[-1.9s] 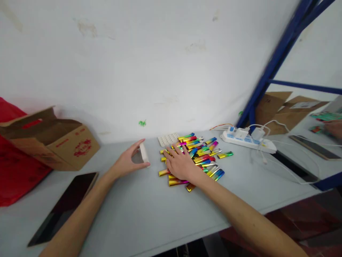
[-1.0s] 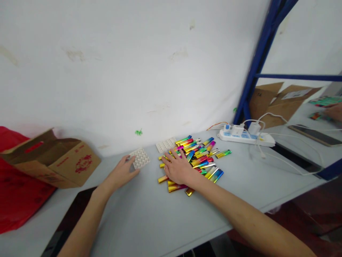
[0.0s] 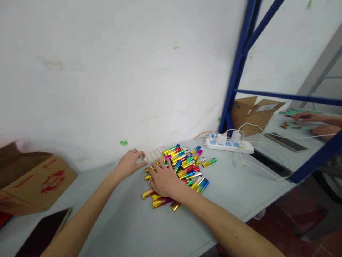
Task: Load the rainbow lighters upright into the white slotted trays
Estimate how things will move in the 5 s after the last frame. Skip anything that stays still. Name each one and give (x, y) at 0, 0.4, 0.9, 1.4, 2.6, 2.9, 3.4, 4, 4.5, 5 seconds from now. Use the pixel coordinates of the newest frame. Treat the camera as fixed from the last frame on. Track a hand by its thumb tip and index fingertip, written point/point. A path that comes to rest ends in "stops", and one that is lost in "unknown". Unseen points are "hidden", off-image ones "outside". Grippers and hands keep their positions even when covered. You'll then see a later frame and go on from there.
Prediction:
white slotted tray: (153, 155) (153, 153) (128, 190) (137, 199) (148, 190) (148, 190) (147, 190) (145, 193) (150, 190) (149, 189)
green and gold lighter: hidden hidden (164, 149) (163, 150) (158, 160) (155, 165) (136, 174) (132, 181) stops
left hand: (146, 162)/(143, 159) (148, 159)/(145, 161) (116, 198)/(114, 199) (122, 217)/(121, 215) (135, 206)/(129, 204) (137, 205)/(136, 185) (137, 208)/(136, 189) (139, 208)/(137, 190) (138, 208)/(138, 187) (138, 208)/(138, 187)
right hand: (148, 180)/(147, 173) (163, 154)/(162, 150) (169, 149)/(167, 149) (170, 152)/(169, 151) unknown

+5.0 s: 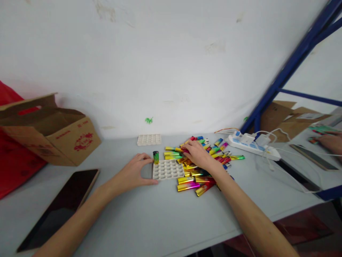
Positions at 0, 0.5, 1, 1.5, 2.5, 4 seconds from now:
white slotted tray: (168, 169) (169, 170) (169, 170) (168, 171) (162, 173) (168, 168)
pink and gold lighter: (184, 148) (183, 146) (178, 154) (177, 158) (157, 162) (155, 161)
right hand: (184, 152)/(181, 150) (176, 145)/(176, 148) (173, 142)/(178, 159) (172, 146)/(175, 163) (154, 163)/(159, 162) (181, 144)/(178, 144)

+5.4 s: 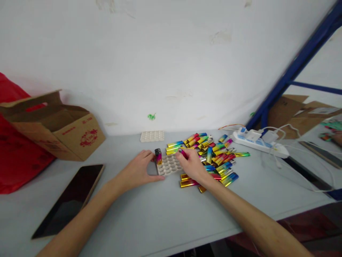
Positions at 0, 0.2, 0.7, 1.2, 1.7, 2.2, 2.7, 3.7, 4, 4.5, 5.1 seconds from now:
white slotted tray: (170, 165) (170, 165) (167, 168) (163, 170) (172, 163) (173, 164) (172, 164) (167, 168) (164, 171) (173, 164) (172, 164)
magenta and gold lighter: (184, 153) (182, 153) (163, 159) (158, 161) stops
silver and gold lighter: hidden hidden hidden hidden (188, 149) (193, 142) (181, 146) (170, 166) (163, 166) (160, 166) (160, 166)
right hand: (174, 152)/(184, 161) (172, 149)/(179, 159) (165, 157)/(167, 161) (157, 164)/(163, 160) (189, 152)/(190, 151) (183, 140)/(183, 142) (174, 143)/(181, 153) (163, 159)/(173, 166) (158, 166)/(165, 167) (179, 149)/(176, 150) (192, 147)/(187, 144)

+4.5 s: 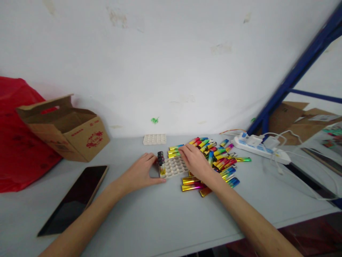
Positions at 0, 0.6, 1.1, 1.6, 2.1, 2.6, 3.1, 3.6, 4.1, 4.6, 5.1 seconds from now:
red and gold lighter: hidden (191, 148) (192, 143) (189, 150) (186, 157) (181, 154) (166, 167) (163, 171) (159, 173) stops
green and gold lighter: (174, 155) (174, 155) (174, 155) (174, 155) (174, 155) (174, 155) (174, 155) (174, 155) (174, 155) (177, 155) (184, 154)
right hand: (181, 153)/(177, 153) (193, 150)/(189, 148) (190, 144)/(186, 145) (183, 142)/(184, 152) (180, 146)/(186, 162) (178, 147)/(174, 160) (165, 162)/(170, 170) (160, 176)/(168, 174) (180, 156)/(177, 155) (182, 155)/(179, 153) (181, 144)/(184, 150)

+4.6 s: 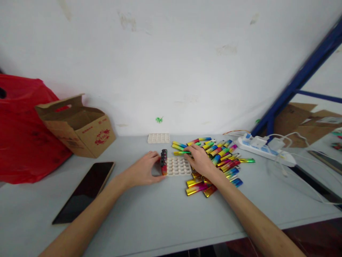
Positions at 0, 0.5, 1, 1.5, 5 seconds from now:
green and gold lighter: (181, 153) (188, 152) (191, 152) (190, 151) (170, 153)
green and gold lighter: (178, 148) (178, 148) (178, 148) (178, 148) (176, 162)
right hand: (185, 154)/(182, 152) (185, 143)/(187, 149) (186, 140)/(189, 159) (185, 141)/(184, 156) (173, 155)/(178, 164)

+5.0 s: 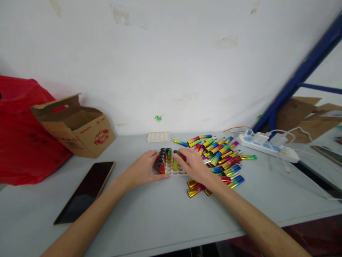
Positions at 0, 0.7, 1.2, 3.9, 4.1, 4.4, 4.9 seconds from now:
green and gold lighter: (175, 161) (169, 159) stops
blue and gold lighter: (181, 143) (181, 143) (180, 144) (180, 152) (176, 162) (172, 160) (169, 160)
right hand: (173, 154)/(178, 162) (169, 157)/(173, 161) (183, 151)/(180, 154) (174, 152)/(177, 158) (171, 158)/(178, 164) (168, 159)/(175, 163) (168, 159)/(174, 162)

